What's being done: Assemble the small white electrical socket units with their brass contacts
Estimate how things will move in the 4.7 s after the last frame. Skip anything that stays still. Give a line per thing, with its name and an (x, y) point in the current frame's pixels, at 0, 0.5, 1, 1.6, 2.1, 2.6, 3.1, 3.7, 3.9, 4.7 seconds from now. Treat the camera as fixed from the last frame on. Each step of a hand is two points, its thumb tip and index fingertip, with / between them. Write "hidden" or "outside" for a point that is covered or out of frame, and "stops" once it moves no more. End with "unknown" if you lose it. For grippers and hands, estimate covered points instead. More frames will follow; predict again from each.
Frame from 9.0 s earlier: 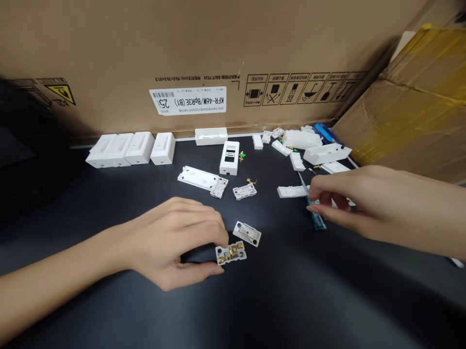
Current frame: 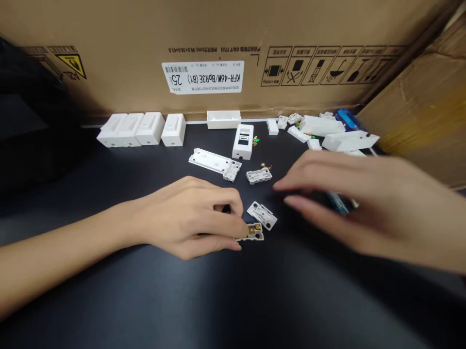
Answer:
right hand: (304, 194)/(290, 196) (282, 229)/(257, 238) (280, 228)/(256, 243) (279, 231)/(255, 245) (282, 230)/(252, 245) (283, 236)/(253, 245) (280, 230)/(277, 252) (276, 232)/(277, 254) (279, 233)/(280, 255) (286, 233)/(274, 252)

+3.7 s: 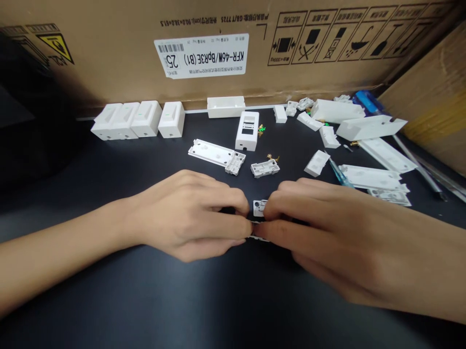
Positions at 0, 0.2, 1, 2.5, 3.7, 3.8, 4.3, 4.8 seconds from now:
right hand: (285, 232)/(286, 255) (288, 233)/(289, 256) (295, 233)/(282, 252) (300, 242)/(267, 247) (299, 235)/(269, 246) (297, 236)/(272, 247) (296, 236)/(268, 249) (293, 234)/(267, 246)

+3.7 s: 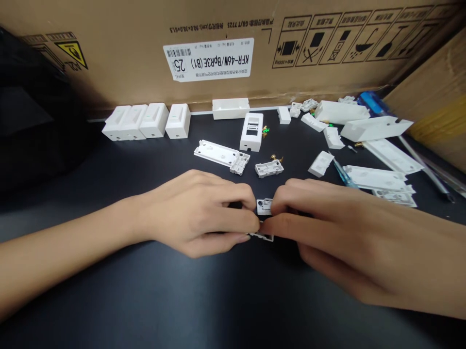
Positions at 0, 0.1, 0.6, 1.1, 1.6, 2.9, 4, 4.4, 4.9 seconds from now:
small white socket cover plate: (265, 207) (265, 207) (265, 207) (265, 207) (265, 207) (265, 207) (273, 208) (276, 203) (266, 204)
left hand: (245, 232)/(242, 232) (245, 231)/(243, 231) (246, 232)/(244, 232) (245, 233)/(245, 232) (247, 232)/(247, 231) (250, 238)/(250, 228) (237, 208)/(259, 214) (240, 210)/(265, 214) (244, 214)/(255, 210)
right hand: (303, 234)/(274, 243) (302, 235)/(277, 245) (301, 234)/(273, 247) (298, 232)/(271, 244) (293, 237)/(273, 251) (304, 219)/(273, 232) (322, 195)/(315, 201) (318, 199)/(313, 200) (313, 201)/(315, 201)

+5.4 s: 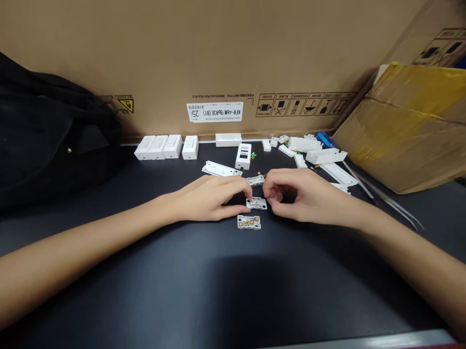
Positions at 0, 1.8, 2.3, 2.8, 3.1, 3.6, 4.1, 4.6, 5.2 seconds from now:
small white socket cover plate: (256, 203) (267, 191) (264, 189) (266, 189) (271, 190) (275, 201) (276, 201) (276, 201) (274, 205)
tiny spring pin: hidden hidden (287, 222) hidden hidden hidden (277, 194) hidden hidden
left hand: (249, 211)/(247, 201) (253, 188)/(254, 198) (251, 192)/(256, 197) (252, 191)/(257, 196) (252, 193)/(259, 197) (253, 196)/(264, 205) (252, 195)/(267, 204) (253, 195)/(266, 205) (255, 197)/(264, 204)
right hand: (276, 202)/(274, 206) (283, 193)/(281, 200) unknown

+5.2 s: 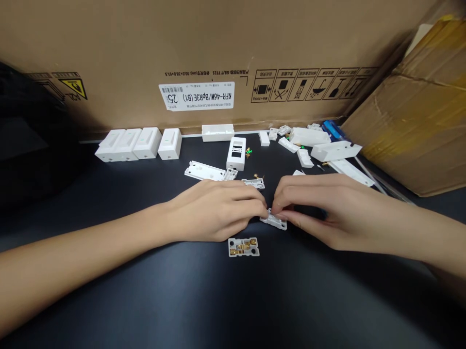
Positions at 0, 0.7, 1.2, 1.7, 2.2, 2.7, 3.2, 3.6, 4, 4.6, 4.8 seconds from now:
small white socket cover plate: (274, 220) (271, 222) (269, 219) (270, 219) (270, 219) (276, 223) (268, 222) (262, 229) (274, 224) (261, 220) (263, 224)
left hand: (250, 210)/(261, 216) (259, 217)/(257, 212) (257, 214)/(256, 210) (257, 217)/(256, 213) (258, 218)/(257, 214) (257, 221)/(258, 225) (267, 232)/(250, 219) (269, 237)/(250, 214) (256, 228)/(257, 224) (269, 238)/(250, 209) (266, 235)/(253, 214)
right hand: (280, 212)/(281, 223) (276, 214)/(283, 226) (280, 216)/(283, 226) (284, 216)/(282, 227) (281, 210)/(280, 221) (297, 212)/(301, 232) (284, 212)/(280, 226) (282, 222)/(275, 242) (305, 224)/(289, 239) (283, 218)/(271, 230) (287, 218)/(274, 232)

